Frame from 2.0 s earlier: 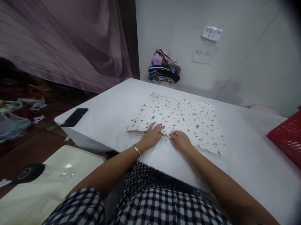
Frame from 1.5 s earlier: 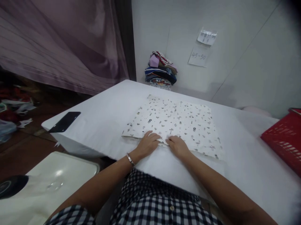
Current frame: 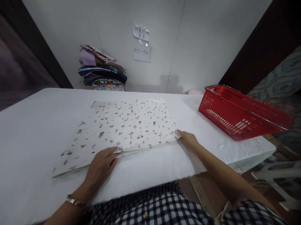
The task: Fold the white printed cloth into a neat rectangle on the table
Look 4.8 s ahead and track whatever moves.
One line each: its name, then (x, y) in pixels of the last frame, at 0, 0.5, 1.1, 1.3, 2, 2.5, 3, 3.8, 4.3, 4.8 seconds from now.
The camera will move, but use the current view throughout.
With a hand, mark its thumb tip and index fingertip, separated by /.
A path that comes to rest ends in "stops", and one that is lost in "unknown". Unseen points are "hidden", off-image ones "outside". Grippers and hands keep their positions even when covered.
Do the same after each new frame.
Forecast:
right hand: (181, 138)/(177, 131) (181, 136)/(184, 139) (178, 134)/(183, 135) (179, 138)/(184, 139) (177, 131)/(180, 134) (178, 137)/(182, 140) unknown

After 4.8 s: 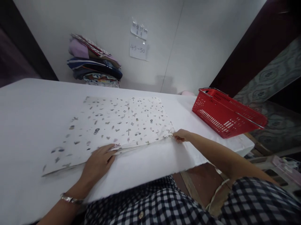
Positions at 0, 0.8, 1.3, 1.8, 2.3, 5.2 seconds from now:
white printed cloth: (120, 121) (120, 121) (122, 120) (126, 120) (129, 121) (128, 125)
left hand: (115, 154)/(117, 152) (116, 154)/(118, 152) (118, 155)/(120, 152) (117, 156)/(118, 154) (116, 132)/(115, 129) (112, 110)/(110, 106)
right hand: (172, 136)/(175, 137) (177, 122)/(178, 120) (181, 128)/(182, 126) (182, 134)/(183, 132) (180, 137)/(181, 135) unknown

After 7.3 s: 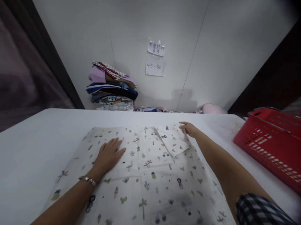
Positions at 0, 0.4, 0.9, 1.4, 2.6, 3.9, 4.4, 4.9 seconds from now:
left hand: (123, 149)/(122, 142) (123, 149)/(122, 142) (124, 149)/(122, 142) (123, 149)/(122, 141) (133, 138)/(131, 132) (129, 125)/(129, 126) (131, 126)/(130, 125) (135, 137)/(134, 131)
right hand: (180, 128)/(178, 124) (180, 129)/(180, 126) (183, 154)/(174, 148) (182, 130)/(182, 128) (164, 137)/(165, 130) (158, 126)/(158, 126) (157, 125)/(158, 124) (141, 136)/(143, 129)

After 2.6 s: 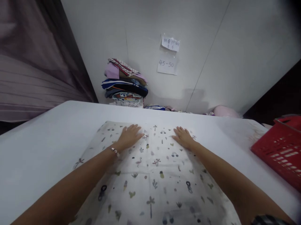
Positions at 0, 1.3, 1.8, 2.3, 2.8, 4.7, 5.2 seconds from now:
left hand: (143, 134)/(140, 129) (138, 121)/(138, 122) (140, 122)/(140, 122) (144, 133)/(143, 127) (110, 127)/(106, 124) (125, 135)/(124, 129) (112, 188)/(114, 168)
right hand: (173, 136)/(174, 130) (167, 124)/(167, 124) (166, 124)/(167, 123) (150, 133)/(151, 127) (150, 134)/(152, 127) (185, 139)/(187, 133) (203, 171)/(202, 158)

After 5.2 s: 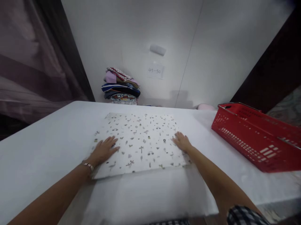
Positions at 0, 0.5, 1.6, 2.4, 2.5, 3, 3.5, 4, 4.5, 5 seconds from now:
left hand: (117, 148)/(117, 140) (98, 160)/(99, 154) (125, 176)/(127, 170) (132, 170)/(134, 169) (132, 169)/(134, 168) (131, 170)/(133, 172) (133, 172)/(134, 172) (133, 172)/(134, 172) (135, 170)/(136, 169) (132, 166)/(133, 169)
right hand: (174, 139)/(176, 134) (202, 159)/(199, 158) (170, 171)/(167, 169) (167, 168)/(165, 167) (167, 166)/(165, 166) (167, 167)/(164, 166) (167, 168)/(164, 167) (168, 165)/(165, 165) (168, 164)/(166, 165) (166, 166)/(164, 166)

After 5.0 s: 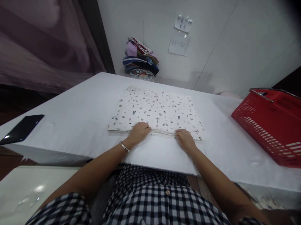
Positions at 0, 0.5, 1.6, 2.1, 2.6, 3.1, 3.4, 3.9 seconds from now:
left hand: (148, 129)/(148, 131) (149, 128)/(148, 131) (149, 130)/(148, 132) (148, 131)/(148, 132) (148, 131)/(148, 133) (152, 134)/(149, 133) (152, 133)/(149, 133) (150, 133)/(149, 133)

